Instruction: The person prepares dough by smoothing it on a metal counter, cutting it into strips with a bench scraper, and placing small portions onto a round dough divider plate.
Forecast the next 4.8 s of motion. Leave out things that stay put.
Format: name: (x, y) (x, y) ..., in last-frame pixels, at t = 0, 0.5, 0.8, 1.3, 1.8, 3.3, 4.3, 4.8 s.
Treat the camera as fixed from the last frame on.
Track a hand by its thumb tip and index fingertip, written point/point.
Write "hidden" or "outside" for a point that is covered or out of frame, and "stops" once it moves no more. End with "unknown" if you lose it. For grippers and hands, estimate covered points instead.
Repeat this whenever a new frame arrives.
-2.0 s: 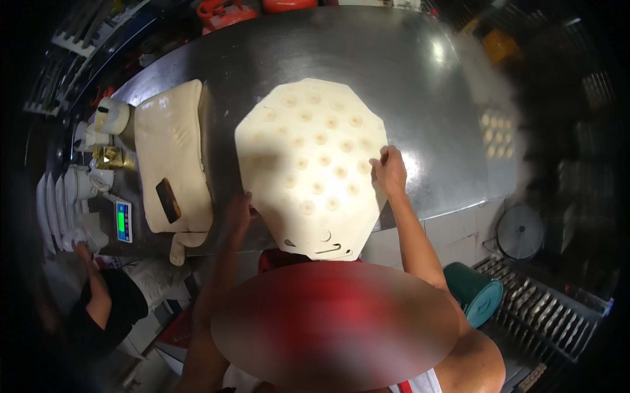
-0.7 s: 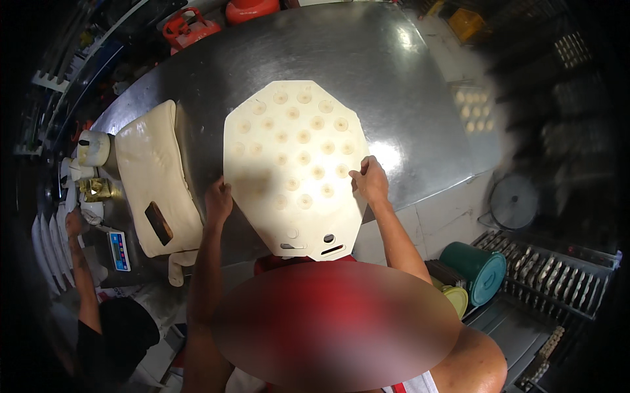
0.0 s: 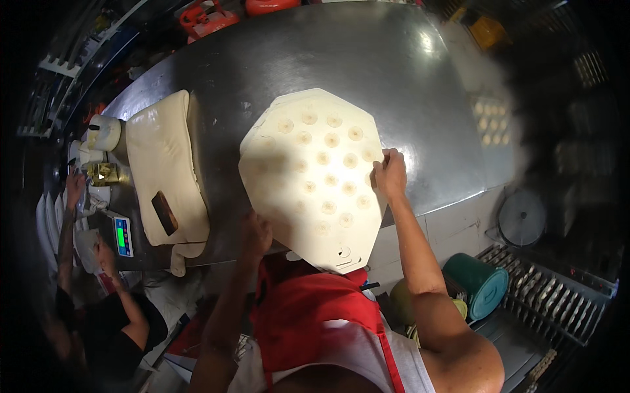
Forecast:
cream dough divider plates: (313, 177) (314, 176) (326, 164) (371, 154) stops
dough strip: (182, 255) (182, 255) (182, 255) (182, 255) (195, 244) (268, 200) (257, 189) (266, 199)
left hand: (271, 220)/(263, 214) (264, 201)/(255, 187) (282, 182)/(264, 170) (225, 232)/(213, 218) (203, 252)/(188, 238) (265, 184)/(250, 166) (250, 168)/(239, 150) (261, 203)/(257, 192)
right hand: (377, 163)/(385, 156) (378, 166)/(383, 153) (391, 158)/(399, 151) (374, 150)/(386, 131) (215, 250)/(199, 235) (266, 186)/(266, 164) (256, 175)/(254, 154) (274, 203)/(274, 192)

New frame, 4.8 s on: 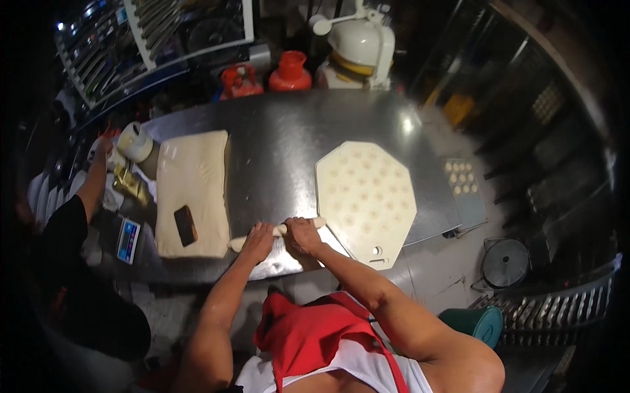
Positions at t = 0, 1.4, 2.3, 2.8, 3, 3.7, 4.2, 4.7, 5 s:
cream dough divider plates: (365, 200) (365, 200) (365, 200) (365, 200) (365, 200) (357, 210) (337, 224) stops
dough strip: (279, 231) (260, 244) (291, 229) (289, 201) (277, 215) (290, 210) (276, 193) (262, 207) (270, 219)
small dough ball: hidden hidden hidden (319, 186) (295, 215) (337, 174) stops
left hand: (272, 236)/(269, 228) (285, 254)/(287, 231) (294, 226)/(298, 223) (313, 203)/(308, 202) (309, 199)/(304, 203) (296, 213)/(294, 213) (272, 196)/(275, 189) (288, 218)/(292, 205) (304, 219)/(301, 221)
right hand: (286, 235)/(285, 227) (283, 248)/(288, 235) (291, 218)/(289, 209) (308, 180)/(316, 188) (294, 191)/(301, 194) (382, 158)/(389, 159) (370, 182)/(385, 178) (285, 205)/(290, 198) (297, 202)/(309, 205)

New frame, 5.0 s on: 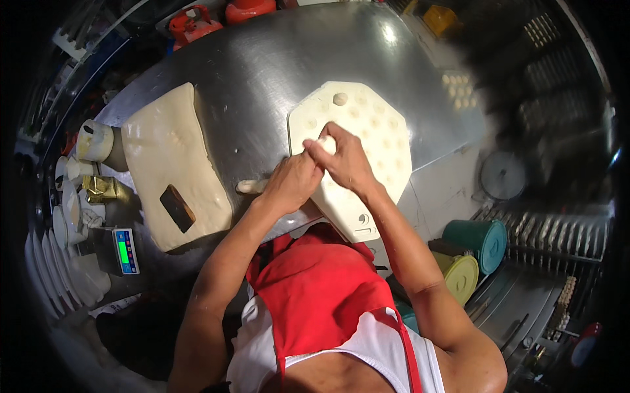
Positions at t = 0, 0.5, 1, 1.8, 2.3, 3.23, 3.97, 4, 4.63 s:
dough strip: (287, 177) (285, 179) (289, 192) (284, 195) (276, 193) (267, 184) (270, 186) (275, 182) (277, 194)
small dough ball: (326, 144) (372, 110) (369, 98) stops
left hand: (320, 160)/(314, 162) (315, 156)/(309, 155) (320, 194)/(312, 193) (323, 197)/(304, 184) (326, 198)/(299, 186) (317, 198)/(299, 189) (327, 194)/(305, 186) (327, 194)/(306, 184) (327, 207)/(305, 188)
right hand: (309, 143)/(323, 142) (364, 112)/(360, 107) (361, 152)/(363, 132) (382, 242)/(380, 237) (399, 222)/(396, 219) (419, 226)/(415, 226) (386, 221)/(381, 217) (384, 222)/(379, 216) (363, 238)/(366, 240)

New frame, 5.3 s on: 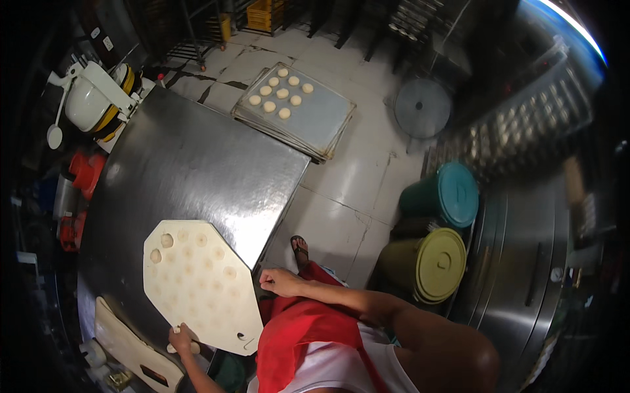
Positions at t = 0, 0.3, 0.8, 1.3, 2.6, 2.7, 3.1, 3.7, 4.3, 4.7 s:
dough strip: (183, 347) (190, 352) (188, 345) (183, 335) (177, 351) (176, 353) (183, 332) (178, 326) (179, 331) (185, 322)
small dough ball: hidden hidden hidden hidden hidden (172, 332) (160, 332) (153, 270) stops
small dough ball: hidden hidden hidden hidden hidden hidden hidden hidden (165, 308) (173, 263)
left hand: (182, 325)/(175, 328) (189, 329)/(182, 332) (193, 313)/(187, 320) (192, 317)/(181, 313) (184, 342)/(182, 336) (179, 341)/(178, 338) (176, 312)/(174, 307) (176, 316)/(163, 307) (180, 316)/(180, 312) (175, 303)/(174, 295)
right hand: (260, 286)/(263, 284) (270, 257)/(270, 254) (252, 247)/(246, 226) (241, 232)/(243, 210) (167, 337)/(168, 328) (170, 338)/(174, 327) (162, 343)/(163, 336) (158, 285)/(154, 273) (161, 319)/(168, 311) (173, 270)/(171, 261)

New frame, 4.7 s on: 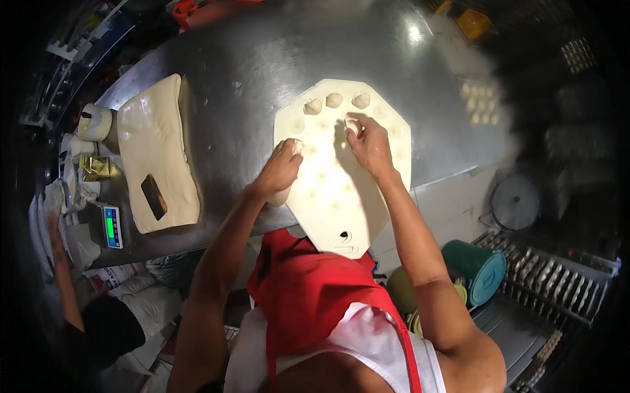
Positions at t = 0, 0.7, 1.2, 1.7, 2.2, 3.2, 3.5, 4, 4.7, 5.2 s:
dough strip: (282, 177) (291, 190) (308, 170) (325, 166) (282, 203) (306, 194) (320, 184) (310, 168) (319, 163) (332, 191)
small dough ball: hidden (321, 171) (347, 174) (390, 114) (372, 152) (338, 189) (356, 183) (366, 189) (386, 116) (390, 114)
left hand: (299, 154)/(299, 146) (314, 179)/(313, 176) (325, 169)/(322, 157) (329, 173)/(328, 150) (300, 187)/(303, 180) (321, 189)/(319, 186) (327, 180)/(324, 169) (314, 173)/(314, 151) (321, 162)/(319, 142) (346, 186)/(339, 182)
right hand: (348, 131)/(350, 123) (306, 168)/(322, 158) (332, 172)/(337, 165) (373, 129)/(383, 112) (374, 143)/(365, 145) (321, 187)/(327, 178) (335, 186)/(337, 179) (350, 183)/(353, 187) (371, 127)/(374, 116) (344, 167)/(354, 167)

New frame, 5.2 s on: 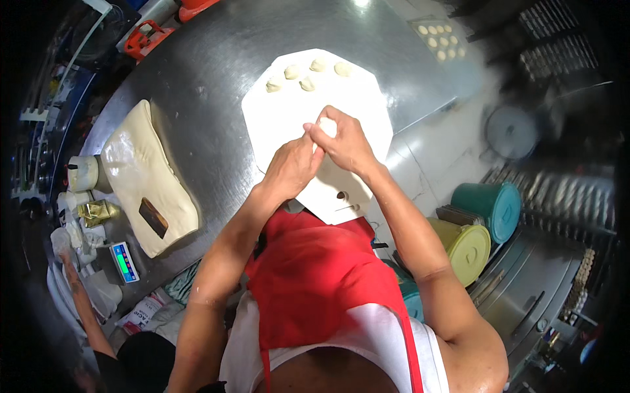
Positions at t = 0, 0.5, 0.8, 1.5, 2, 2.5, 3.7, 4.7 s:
cream dough divider plates: (318, 132) (318, 132) (318, 132) (318, 132) (318, 132) (318, 132) (300, 108) (252, 124)
dough strip: (304, 155) (294, 154) (296, 139) (297, 151) (304, 141) (303, 160) hidden hidden
small dough ball: (327, 127) (337, 91) (334, 78) stops
small dough ball: hidden hidden hidden (318, 137) (352, 91) (338, 56) stops
small dough ball: hidden hidden hidden hidden hidden (319, 143) (333, 79) (333, 79)
left hand: (317, 146)/(311, 146) (299, 150)/(295, 138) (302, 143)/(293, 126) (321, 147)/(312, 139) (306, 148)/(301, 129) (314, 154)/(311, 157) (257, 144)/(245, 142) (197, 264)/(199, 275)
right hand: (306, 126)/(318, 125) (336, 101)/(334, 89) (320, 109)/(322, 102) (300, 143)/(306, 143) (358, 85)/(361, 78) (309, 138)/(318, 137) (348, 73)/(358, 72) (175, 197)/(178, 198)

